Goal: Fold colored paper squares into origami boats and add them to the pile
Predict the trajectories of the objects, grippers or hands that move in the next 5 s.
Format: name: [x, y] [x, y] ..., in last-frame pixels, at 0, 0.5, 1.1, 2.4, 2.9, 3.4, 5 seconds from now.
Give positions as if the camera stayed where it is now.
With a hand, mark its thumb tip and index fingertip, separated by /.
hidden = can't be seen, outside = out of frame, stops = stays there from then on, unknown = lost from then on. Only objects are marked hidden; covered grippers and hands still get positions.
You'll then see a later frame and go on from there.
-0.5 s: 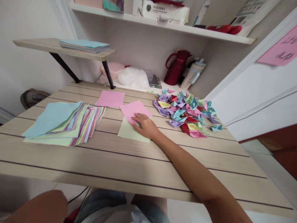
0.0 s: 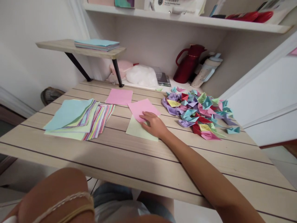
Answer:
pink paper square: [143, 109] [142, 109] [140, 108] [139, 109] [136, 111] [135, 109] [134, 122]

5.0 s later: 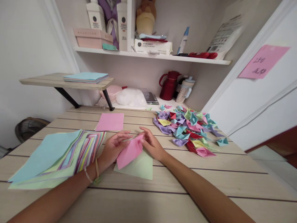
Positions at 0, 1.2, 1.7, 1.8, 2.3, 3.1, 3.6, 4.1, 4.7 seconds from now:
pink paper square: [130, 152] [130, 157] [132, 155] [133, 155] [133, 155] [130, 155] [133, 150] [134, 149] [134, 144]
left hand: [130, 143]/[129, 138] [132, 147]/[133, 135] [131, 147]/[136, 141] [131, 148]/[136, 145] [134, 151]/[137, 145] [130, 145]/[130, 145] [133, 146]/[134, 141] [133, 146]/[133, 135] [135, 153]/[137, 142]

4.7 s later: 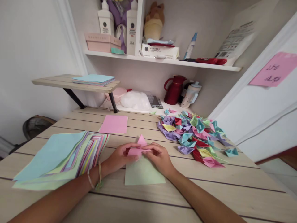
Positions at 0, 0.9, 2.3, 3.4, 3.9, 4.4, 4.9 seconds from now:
pink paper square: [138, 149] [143, 150] [142, 153] [147, 149] [141, 155] [136, 155] [133, 152]
left hand: [139, 159]/[141, 147] [134, 148]/[139, 147] [138, 152]/[133, 137] unknown
right hand: [144, 153]/[142, 150] [148, 151]/[145, 150] [146, 154]/[138, 144] [152, 146]/[141, 141] [146, 150]/[136, 141] [142, 154]/[135, 146] [141, 158]/[135, 146]

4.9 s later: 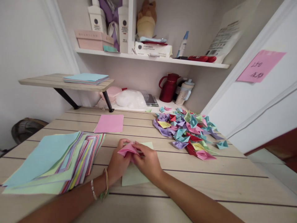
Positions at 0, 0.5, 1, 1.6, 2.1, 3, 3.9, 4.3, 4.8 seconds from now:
pink paper square: [129, 149] [140, 153] [135, 155] [136, 155] [138, 158] [138, 163] [129, 162] [136, 148] [135, 148]
left hand: [132, 152]/[131, 144] [135, 153]/[133, 148] [131, 152]/[135, 146] [133, 152]/[136, 147] [135, 155]/[138, 146] [134, 155]/[133, 144] [132, 148]/[128, 144] [133, 151]/[133, 143] [133, 149]/[131, 146]
right hand: [137, 155]/[131, 144] [141, 150]/[138, 143] [139, 155]/[134, 146] [141, 153]/[139, 142] [140, 152]/[137, 149] [142, 160]/[140, 168] [135, 165]/[133, 159] [141, 146]/[142, 147] [141, 148]/[139, 144]

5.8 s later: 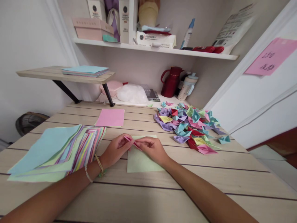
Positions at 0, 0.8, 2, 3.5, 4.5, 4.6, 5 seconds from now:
pink paper square: [130, 141] [135, 141] [135, 141] [135, 143] [132, 148] [132, 146] [134, 143]
left hand: [133, 141]/[134, 143] [132, 143]/[133, 131] [134, 145]/[136, 141] [134, 143]/[136, 142] [131, 140]/[130, 146] [130, 138]/[130, 143] [136, 145]/[135, 146]

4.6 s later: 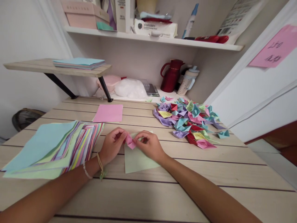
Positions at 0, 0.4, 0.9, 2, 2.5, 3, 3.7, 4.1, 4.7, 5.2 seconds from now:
pink paper square: [109, 113] [109, 113] [109, 113] [115, 117] [119, 118] [125, 128] [138, 126] [139, 128] [134, 127] [132, 127]
left hand: [128, 133]/[128, 139] [134, 141]/[133, 141] [133, 139]/[132, 137] [121, 128]/[120, 129] [119, 129]/[120, 127] [122, 129]/[120, 127] [127, 138]/[126, 126] [129, 135]/[129, 136] [129, 137]/[127, 129] [132, 141]/[132, 135]
right hand: [135, 141]/[134, 142] [136, 139]/[137, 140] [133, 141]/[134, 135] [184, 116]/[175, 111] unknown

